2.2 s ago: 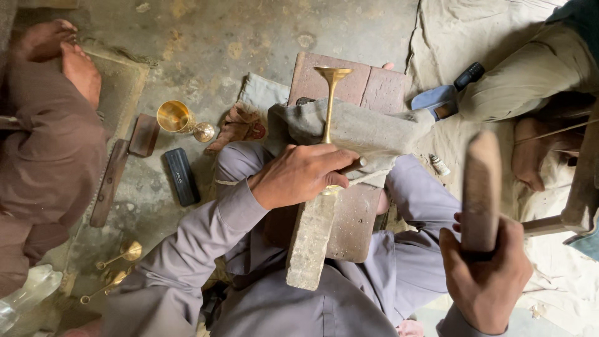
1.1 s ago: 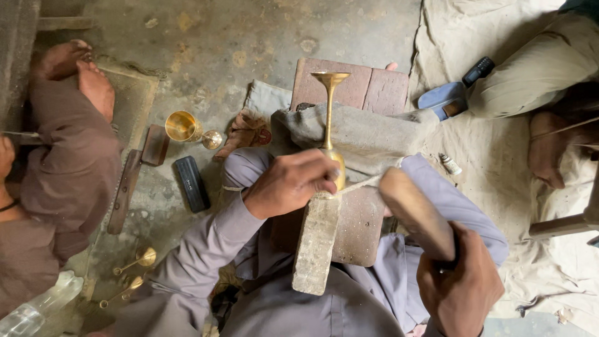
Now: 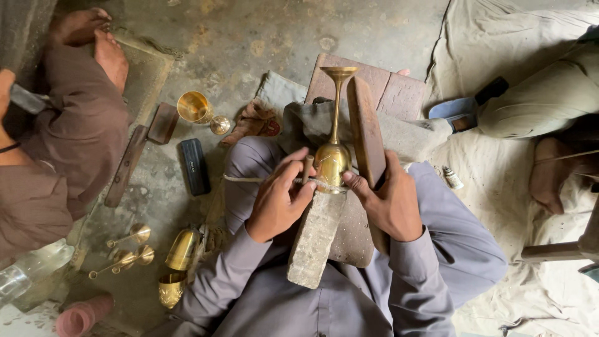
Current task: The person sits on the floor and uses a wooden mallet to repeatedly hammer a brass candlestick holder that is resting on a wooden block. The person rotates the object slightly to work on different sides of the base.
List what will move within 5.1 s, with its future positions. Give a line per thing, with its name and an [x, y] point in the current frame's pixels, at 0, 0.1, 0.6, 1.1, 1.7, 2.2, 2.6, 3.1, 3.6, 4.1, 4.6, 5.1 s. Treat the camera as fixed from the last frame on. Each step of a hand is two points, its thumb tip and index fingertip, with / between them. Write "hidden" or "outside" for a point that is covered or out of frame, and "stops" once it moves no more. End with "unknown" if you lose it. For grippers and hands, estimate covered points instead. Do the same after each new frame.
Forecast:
wooden mallet stick: [372, 164] [371, 159] [388, 178] [430, 197] [471, 173] [409, 148] [422, 155] [499, 185] [531, 240] [513, 210] [504, 196] [503, 178]
small metal chisel: [307, 170] [310, 170] [315, 178] [287, 159] [322, 163] [336, 163] [348, 163] [363, 163] [375, 169] [384, 177] [382, 174] [334, 150]
long-stemmed brass goblet: [334, 136] [338, 138] [348, 139] [353, 132] stops
left hand: [313, 182]/[308, 171] [316, 185]/[312, 172] [319, 194]/[315, 178] [300, 161]/[294, 152] [343, 172]/[325, 164] [341, 172]/[332, 170] [346, 172]/[333, 165] [365, 179]/[367, 151] [373, 189]/[382, 157] [376, 188]/[402, 168] [369, 179]/[399, 161] [350, 164]/[337, 154]
right hand: [345, 176]/[370, 157] [346, 175]/[366, 156] [361, 195]/[378, 166] [392, 208]/[415, 190] [487, 182]/[491, 150] [424, 134]/[407, 113] [438, 157]/[423, 119] [506, 198]/[513, 166] [530, 255]/[540, 228] [512, 211]/[523, 188] [493, 194]/[502, 171] [499, 184]/[508, 151]

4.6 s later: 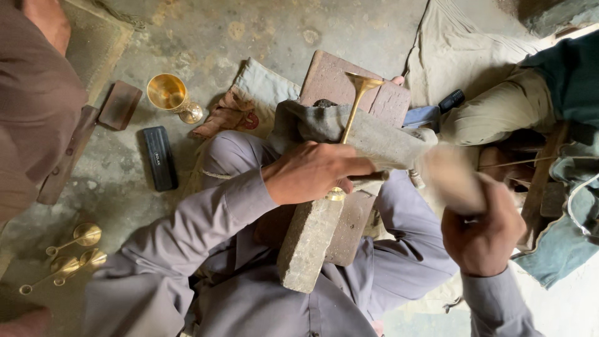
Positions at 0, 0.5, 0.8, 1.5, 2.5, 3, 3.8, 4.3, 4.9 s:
wooden mallet stick: [473, 201] [485, 190] [469, 184] [463, 175] [412, 248] [402, 270] [439, 250] [439, 248] [438, 242]
small metal chisel: [365, 177] [320, 151] [311, 167] hidden [371, 194] [357, 219] [360, 186] [354, 175] [357, 186]
left hand: [351, 181]/[383, 165] [336, 167]/[322, 156] [333, 176]/[319, 160] [337, 177]/[325, 164] [344, 189]/[370, 191] [342, 205]/[354, 210] [342, 194]/[367, 178] [346, 187]/[367, 168] [330, 184]/[370, 179]
right hand: [462, 198]/[472, 178] [480, 194]/[493, 166] [481, 175]/[485, 155] [467, 162]/[471, 143] [401, 245]/[422, 232] [380, 242]/[401, 242] [414, 241]/[436, 235] [422, 239]/[448, 225] [418, 231]/[439, 226]

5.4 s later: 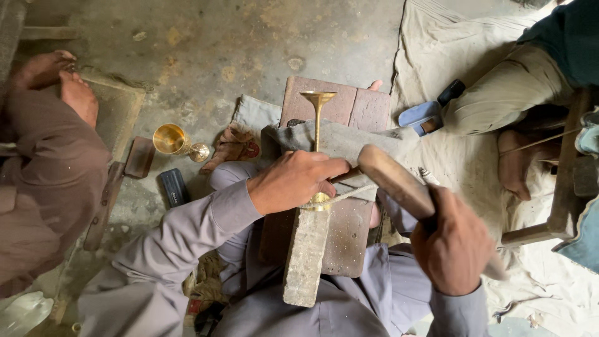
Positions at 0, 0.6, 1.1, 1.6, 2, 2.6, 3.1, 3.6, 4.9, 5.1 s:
wooden mallet stick: [429, 211] [416, 205] [434, 195] [426, 155] [440, 189] [464, 180] [371, 129] [340, 144] [498, 197] [509, 208]
small metal chisel: [344, 175] [304, 164] [300, 161] [303, 167] [327, 170] [290, 166] [296, 174] hidden [331, 161] [345, 177]
left hand: [333, 188]/[340, 171] [319, 167]/[312, 162] [315, 177]/[305, 160] [318, 176]/[307, 169] [334, 184]/[330, 164] [307, 175]/[296, 166] [316, 179]/[305, 177] [319, 179]/[316, 178] [333, 181]/[337, 153] [347, 197]/[357, 164]
right hand: [431, 217]/[431, 191] [402, 212]/[413, 182] [407, 208]/[438, 165] [418, 141]/[395, 109] [444, 186]/[438, 157] [462, 189]/[464, 155] [353, 120]/[338, 94] [354, 132]/[329, 97] [467, 200]/[505, 171] [489, 212]/[521, 184]

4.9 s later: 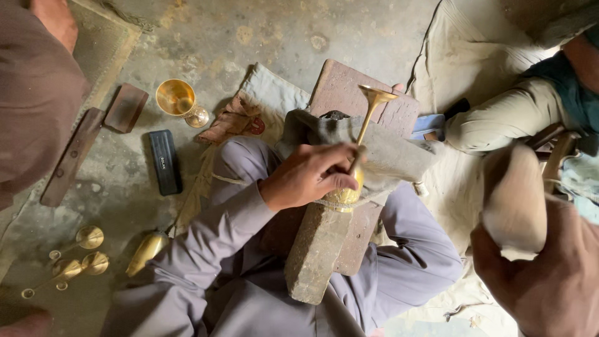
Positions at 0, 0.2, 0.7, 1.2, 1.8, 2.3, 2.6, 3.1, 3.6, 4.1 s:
wooden mallet stick: [517, 229] [514, 238] [471, 204] [474, 173] [448, 104] [468, 116] [458, 112] [480, 133] [469, 144] [495, 200]
small metal chisel: [356, 163] [368, 182] [358, 179] [322, 145] [327, 140] [333, 140] [330, 141] [337, 149] [344, 150] [370, 143]
left hand: [355, 184]/[362, 156] [364, 202]/[385, 172] [361, 193]/[366, 175] [340, 158]/[327, 147] [346, 152]/[330, 150] [347, 155]/[336, 141] [346, 158]/[332, 148] [350, 161]/[338, 151] [355, 166]/[344, 147] [375, 158]/[375, 141]
right hand: [484, 226]/[529, 207] [493, 238]/[529, 219] [474, 212]/[478, 194] [442, 176]/[486, 139] [461, 112]/[450, 80] [448, 106]/[461, 96] [456, 115]/[453, 95] [473, 114]/[463, 109] [480, 153]/[470, 123] [495, 208]/[505, 181]

